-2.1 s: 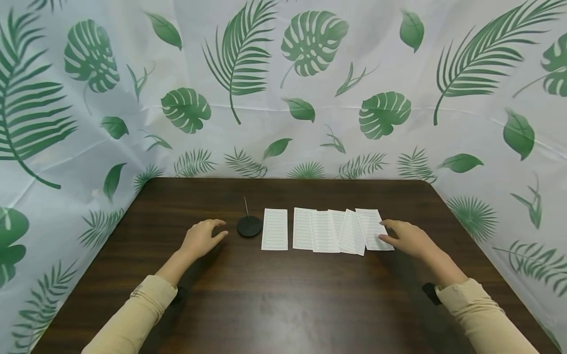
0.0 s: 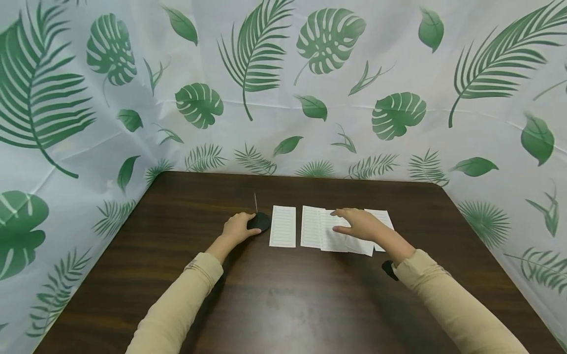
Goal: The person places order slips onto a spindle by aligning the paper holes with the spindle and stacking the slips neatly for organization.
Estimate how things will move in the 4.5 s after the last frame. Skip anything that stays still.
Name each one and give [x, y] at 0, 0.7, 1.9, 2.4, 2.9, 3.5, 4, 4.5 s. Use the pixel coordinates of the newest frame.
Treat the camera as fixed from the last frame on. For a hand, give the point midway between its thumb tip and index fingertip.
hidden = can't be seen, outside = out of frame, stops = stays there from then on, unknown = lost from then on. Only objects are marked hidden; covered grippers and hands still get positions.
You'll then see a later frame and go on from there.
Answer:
white lined order slip: [283, 226] [283, 226] [283, 226] [282, 226] [281, 223] [281, 222] [286, 216] [291, 214]
right hand: [341, 221] [315, 221] [299, 228] [299, 229] [295, 228] [300, 214] [303, 225] [307, 222]

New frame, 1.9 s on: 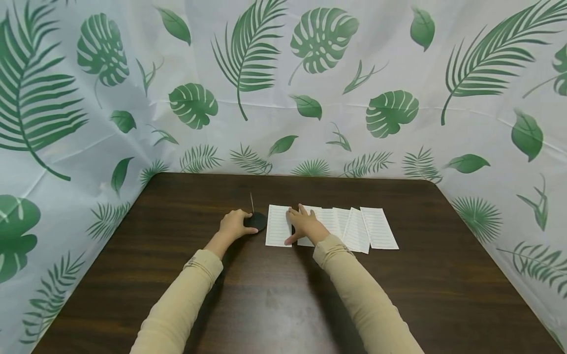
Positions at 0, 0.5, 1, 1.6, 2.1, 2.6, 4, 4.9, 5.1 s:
white lined order slip: [279, 226] [279, 226] [277, 223] [277, 222] [283, 216] [288, 214] [298, 217] stops
left hand: [265, 221] [265, 221] [265, 221] [266, 222] [265, 222] [265, 222] [262, 218] [284, 214] [289, 213]
right hand: [296, 227] [295, 228] [291, 227] [296, 213] [299, 224] [304, 221] [316, 225] stops

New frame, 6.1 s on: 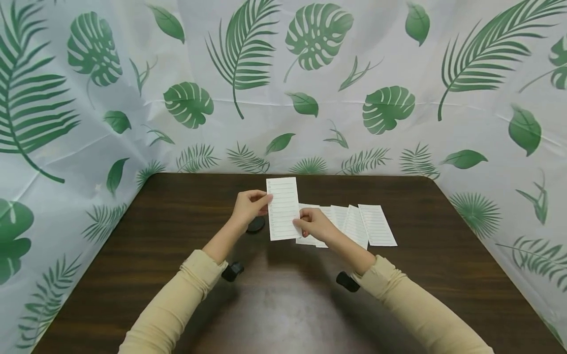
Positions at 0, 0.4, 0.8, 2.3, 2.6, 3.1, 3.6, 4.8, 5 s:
white lined order slip: [283, 208] [274, 201] [266, 199] [261, 206] [261, 207] [260, 208] [259, 207] [261, 222] [261, 225]
left hand: [282, 197] [273, 189] [263, 185] [258, 188] [257, 189] [257, 190] [256, 190] [257, 206] [257, 209]
right hand: [304, 224] [295, 217] [287, 213] [281, 219] [281, 219] [281, 221] [281, 220] [281, 233] [282, 235]

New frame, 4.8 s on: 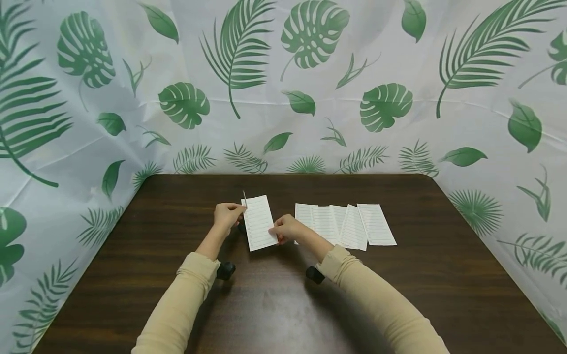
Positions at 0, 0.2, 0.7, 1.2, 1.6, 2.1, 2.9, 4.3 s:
white lined order slip: [259, 222] [259, 226] [260, 232] stops
white lined order slip: [305, 216] [305, 216] [305, 216] [305, 216] [305, 216] [305, 216] [305, 216] [288, 221]
left hand: [255, 207] [255, 210] [256, 216] stops
right hand: [280, 234] [281, 236] [282, 244] [283, 246] [285, 243] [283, 238] [301, 224] [293, 223]

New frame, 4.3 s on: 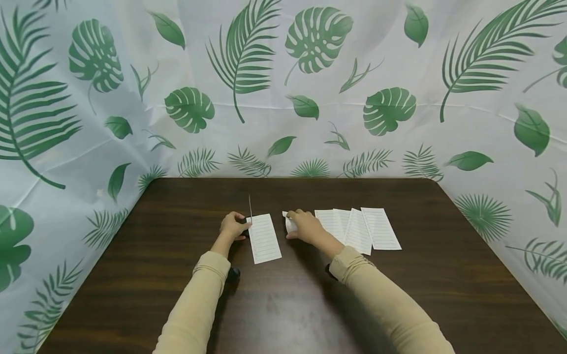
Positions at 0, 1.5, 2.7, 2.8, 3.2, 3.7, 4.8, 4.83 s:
white lined order slip: [291, 223] [293, 218] [296, 217] [297, 217] [297, 213] [294, 213] [289, 217] [289, 217]
right hand: [296, 226] [302, 220] [315, 218] [316, 217] [315, 215] [312, 217] [306, 219] [305, 220]

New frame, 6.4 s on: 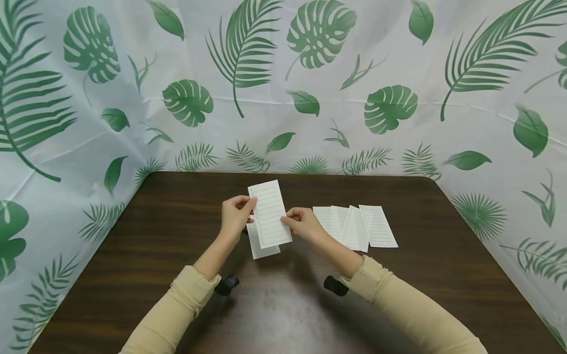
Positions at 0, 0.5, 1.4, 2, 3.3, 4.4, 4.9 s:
white lined order slip: [269, 213] [264, 207] [262, 204] [260, 204] [259, 204] [261, 222] [261, 229]
left hand: [267, 199] [259, 190] [257, 188] [256, 186] [256, 189] [257, 206] [255, 213]
right hand: [292, 220] [284, 213] [282, 210] [281, 208] [280, 210] [283, 226] [282, 235]

